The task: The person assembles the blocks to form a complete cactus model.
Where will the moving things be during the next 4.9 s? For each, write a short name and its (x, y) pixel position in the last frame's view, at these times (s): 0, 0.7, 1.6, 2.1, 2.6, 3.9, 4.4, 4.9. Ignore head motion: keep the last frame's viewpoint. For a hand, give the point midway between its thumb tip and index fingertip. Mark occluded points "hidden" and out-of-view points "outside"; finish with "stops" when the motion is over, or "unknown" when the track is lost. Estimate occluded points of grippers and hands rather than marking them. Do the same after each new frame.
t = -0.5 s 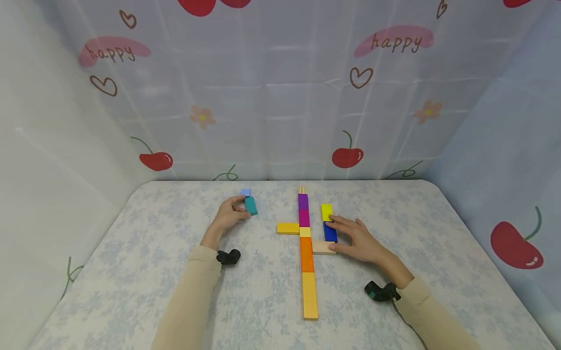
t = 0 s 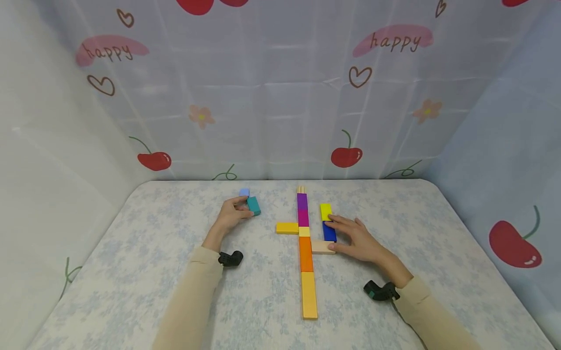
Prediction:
teal rectangular block: (254, 205) (275, 209) (278, 213) stops
left hand: (253, 205) (274, 209) (277, 212) (278, 213) (278, 213) (247, 191) stops

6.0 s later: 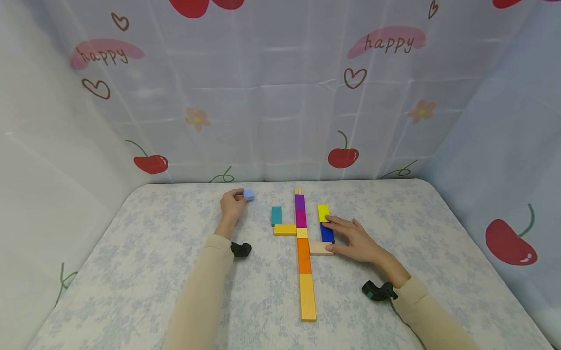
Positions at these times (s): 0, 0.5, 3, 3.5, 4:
small light blue cube: (248, 194) (272, 193) (277, 202) stops
left hand: (248, 193) (271, 193) (276, 201) (276, 200) (271, 196)

